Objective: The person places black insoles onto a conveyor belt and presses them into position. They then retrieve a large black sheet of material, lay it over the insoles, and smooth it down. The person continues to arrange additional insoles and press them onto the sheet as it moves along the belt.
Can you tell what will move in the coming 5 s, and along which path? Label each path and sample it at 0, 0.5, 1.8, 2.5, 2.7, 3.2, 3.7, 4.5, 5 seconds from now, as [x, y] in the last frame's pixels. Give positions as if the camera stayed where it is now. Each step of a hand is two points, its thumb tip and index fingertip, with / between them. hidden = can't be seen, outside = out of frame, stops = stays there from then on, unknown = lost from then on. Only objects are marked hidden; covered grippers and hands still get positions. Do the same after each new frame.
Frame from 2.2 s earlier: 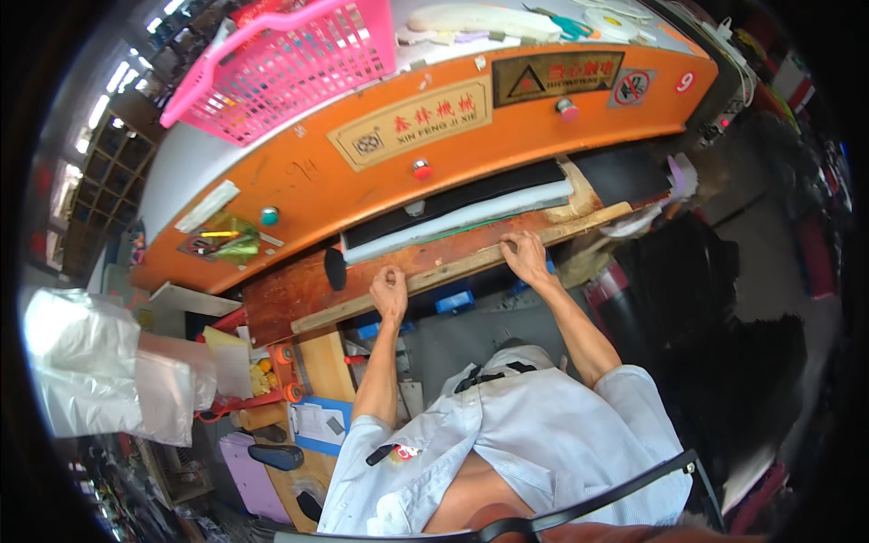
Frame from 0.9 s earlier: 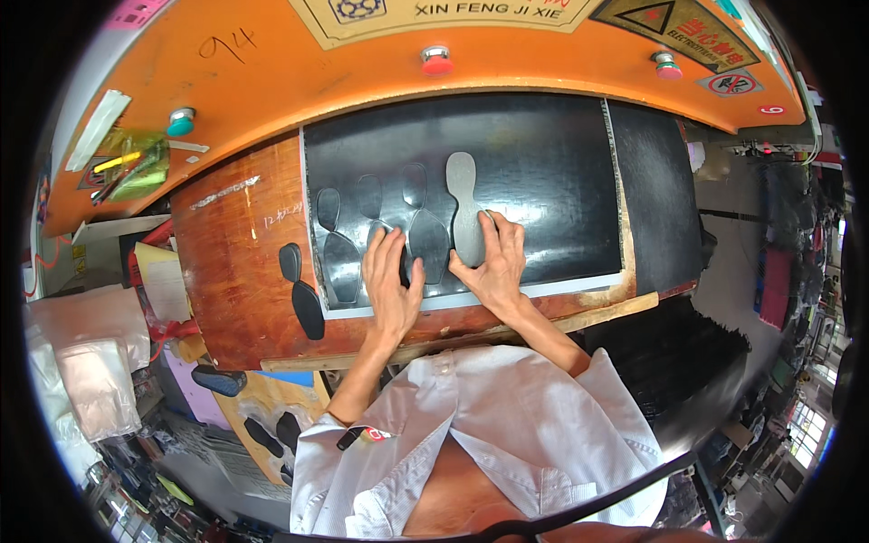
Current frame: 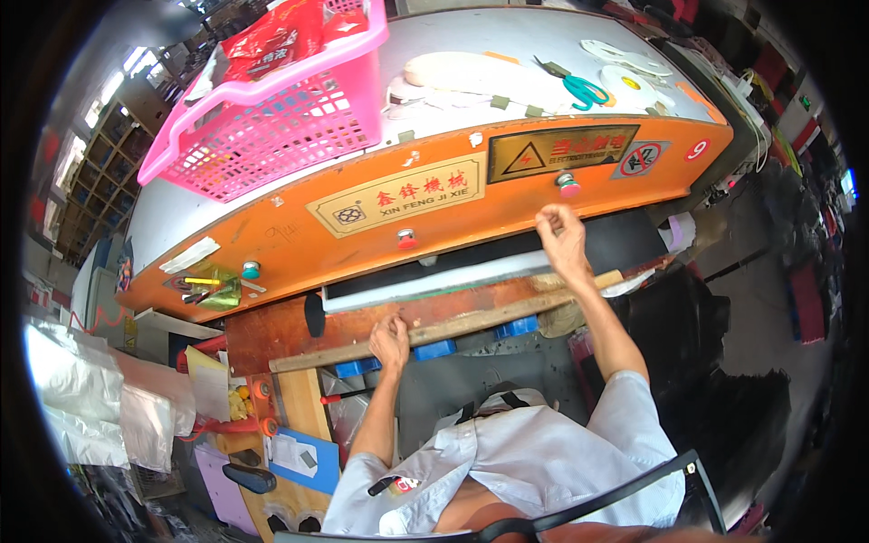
grey insole-shaped cutting die: [428, 259] hidden [460, 336] [470, 292] [468, 276] hidden hidden [474, 319] [510, 318]
reddish wooden sliding table: [434, 304] [437, 295] [441, 358] [442, 327] [438, 312] [445, 299] [445, 300] [455, 344] [455, 344]
left hand: [397, 319]/[396, 317] [394, 307]/[392, 308] [439, 371]/[431, 349] [434, 398]/[436, 390] [427, 368]/[428, 362] [416, 315]/[414, 311] [417, 311]/[415, 310] [461, 345]/[457, 320] [463, 358]/[459, 335]
right hand: [540, 217]/[543, 220] [488, 301]/[491, 293] [470, 361]/[475, 336] [469, 322]/[485, 295] [525, 245]/[530, 245] [541, 264]/[541, 265] [505, 301]/[506, 293] [469, 351]/[486, 319] [512, 356]/[524, 323]

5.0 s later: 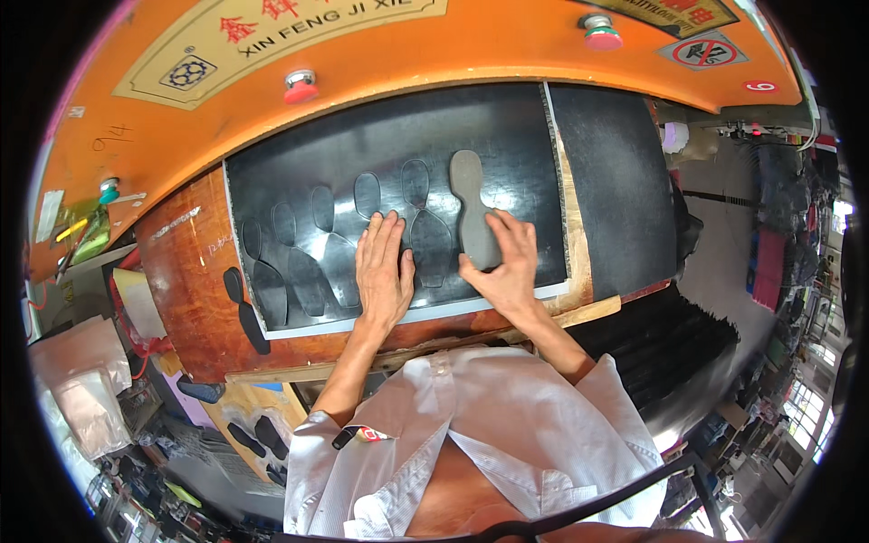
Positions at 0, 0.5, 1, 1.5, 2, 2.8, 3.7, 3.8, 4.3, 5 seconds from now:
grey insole-shaped cutting die: [472, 209] [458, 136] [458, 136] [458, 136] [458, 136] [524, 228] [526, 109] stops
reddish wooden sliding table: [394, 238] [393, 194] [399, 161] [400, 172] [421, 250] [421, 250] [414, 180] [416, 176] [417, 159] [439, 260]
left hand: [402, 253]/[398, 222] [381, 260]/[382, 249] [358, 174]/[359, 169] [358, 168]/[356, 162] [390, 236]/[383, 213] [457, 262]/[445, 227] [382, 197]/[381, 190] [379, 189]/[379, 183] [374, 165]/[373, 162] [419, 263]/[416, 241]
right hand: [469, 257]/[490, 216] [484, 143]/[503, 123] [535, 123]/[536, 116] [475, 174]/[479, 154] [486, 218]/[507, 198] [522, 264]/[537, 231] [574, 58]/[573, 60] [573, 61]/[573, 64] [468, 174]/[474, 155] [508, 255]/[525, 237]

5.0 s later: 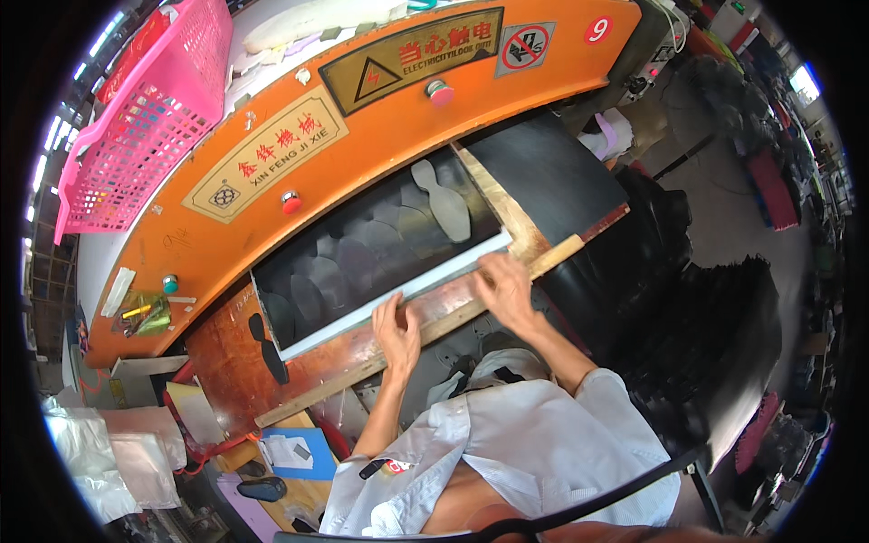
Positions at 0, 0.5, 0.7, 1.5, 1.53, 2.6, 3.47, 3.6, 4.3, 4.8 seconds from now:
grey insole-shaped cutting die: [441, 200] [480, 272] [481, 265] [442, 238] [445, 243] [285, 310] [265, 281] stops
large glossy black sheet: [376, 250] [376, 250] [376, 250] [400, 297] [400, 300] [378, 315] [370, 284] [368, 272] [361, 250] [375, 277]
reddish wooden sliding table: [394, 269] [394, 269] [394, 269] [394, 269] [394, 269] [394, 269] [333, 307] [333, 294] [340, 269] [345, 300]
left hand: [409, 310]/[401, 293] [475, 305]/[463, 277] [479, 303]/[460, 273] [386, 363]/[350, 350] [387, 369]/[352, 355] [326, 373]/[310, 360] [312, 376]/[309, 372] [303, 359]/[303, 357] [280, 328]/[283, 328] [304, 362]/[300, 356]
right hand: [476, 279]/[482, 259] [486, 308]/[494, 273] [490, 297]/[494, 264] [455, 265]/[452, 230] [459, 271]/[457, 236] [299, 333]/[300, 303] [439, 165]/[436, 175] [456, 101]/[460, 116] [493, 191]/[499, 201] [516, 230]/[526, 232]

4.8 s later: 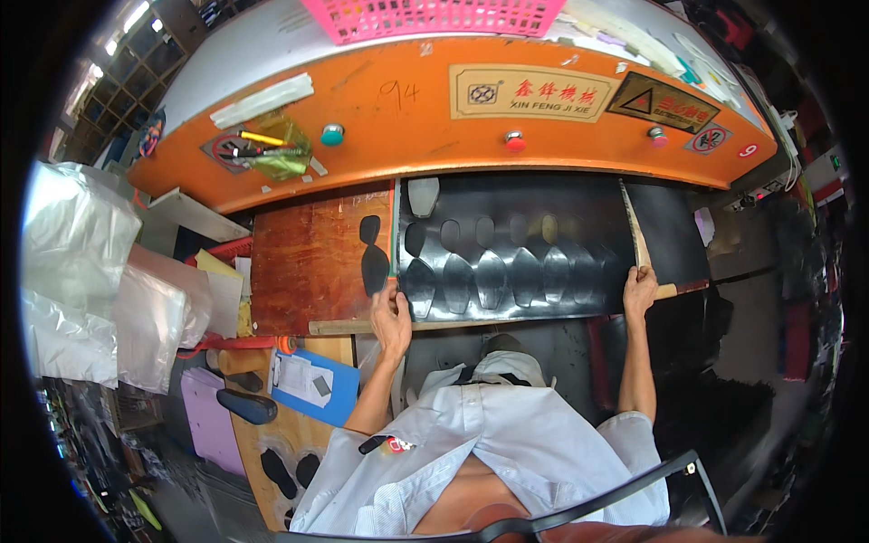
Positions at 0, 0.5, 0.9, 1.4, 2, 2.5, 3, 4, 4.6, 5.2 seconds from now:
grey insole-shaped cutting die: [424, 194] [421, 231] [471, 226] [454, 200] [454, 200] [454, 200] [454, 200] [492, 234] [485, 181] [485, 181]
large glossy black sheet: [513, 247] [515, 276] [515, 276] [515, 265] [500, 225] [509, 214] [497, 256] [516, 277] [502, 242] [503, 219]
reddish wooden sliding table: [482, 254] [475, 280] [475, 280] [485, 268] [450, 227] [461, 218] [446, 256] [488, 284] [449, 247] [457, 224]
left hand: [400, 294]/[396, 287] [403, 265]/[402, 251] [423, 278]/[414, 258] [392, 329]/[387, 320] [399, 244]/[401, 253] [403, 235]/[403, 243] [409, 279]/[404, 275] [435, 277]/[423, 254] [397, 276]/[397, 275] [395, 231]/[396, 241]
right hand: [634, 266]/[638, 271] [407, 267]/[432, 236] [466, 261]/[485, 232] [501, 223]/[513, 210] [645, 167]/[642, 167] [625, 218]/[626, 226] [633, 247]/[637, 250] [479, 277]/[502, 243] [641, 146]/[641, 145] [622, 214]/[626, 219]

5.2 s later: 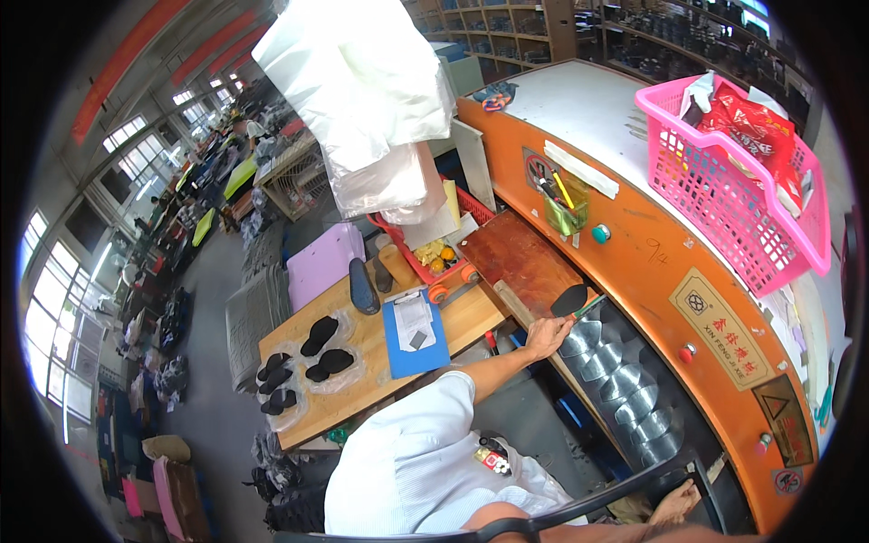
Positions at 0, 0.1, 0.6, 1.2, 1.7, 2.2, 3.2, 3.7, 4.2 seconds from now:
grey insole-shaped cutting die: [650, 357] [650, 357] [650, 357] [612, 391] [628, 408] [652, 386] [652, 386] [652, 386] [630, 424]
large glossy black sheet: [631, 394] [632, 393] [624, 407] [594, 432] [594, 432] [614, 413] [641, 405] [611, 435] [611, 435]
reddish wooden sliding table: [607, 364] [608, 362] [603, 381] [580, 421] [580, 421] [606, 406] [628, 406] [601, 428] [601, 428]
left hand: [572, 324]/[565, 330] [573, 324]/[566, 329] [542, 349]/[540, 349] [587, 390]/[602, 376] [577, 378]/[589, 364] [523, 349]/[519, 352] [557, 324]/[550, 328] [576, 378]/[588, 362] [600, 419]/[615, 395]
right hand: [692, 478]/[690, 486] [689, 481]/[689, 489] [659, 508]/[655, 512] [584, 402]/[613, 403] [597, 418]/[630, 419] [738, 449]/[733, 450] [673, 489]/[665, 494] [635, 437]/[666, 442] [627, 436]/[637, 433]

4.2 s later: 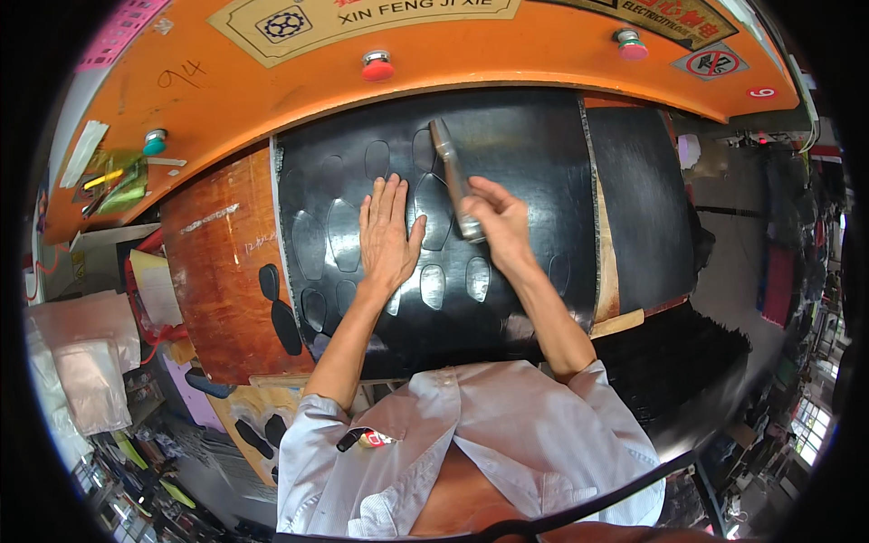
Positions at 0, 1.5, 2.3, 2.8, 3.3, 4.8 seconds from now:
grey insole-shaped cutting die: [455, 181] hidden [479, 130] [514, 171] [517, 146] [506, 87]
large glossy black sheet: [437, 238] [447, 150] [455, 217] [455, 217] [455, 217] [443, 163]
reddish wooden sliding table: [421, 240] [446, 161] [452, 222] [452, 222] [452, 222] [452, 180]
left hand: [421, 219]/[401, 183] [269, 211]/[275, 217] [333, 248]/[316, 227] [472, 211]/[453, 171] [303, 271]/[282, 260] [281, 227]/[284, 224]
right hand: [463, 203]/[472, 179] [586, 163]/[581, 175] [523, 190]/[563, 160] [522, 195]/[526, 176] [510, 186]/[536, 161] [584, 186]/[582, 192]

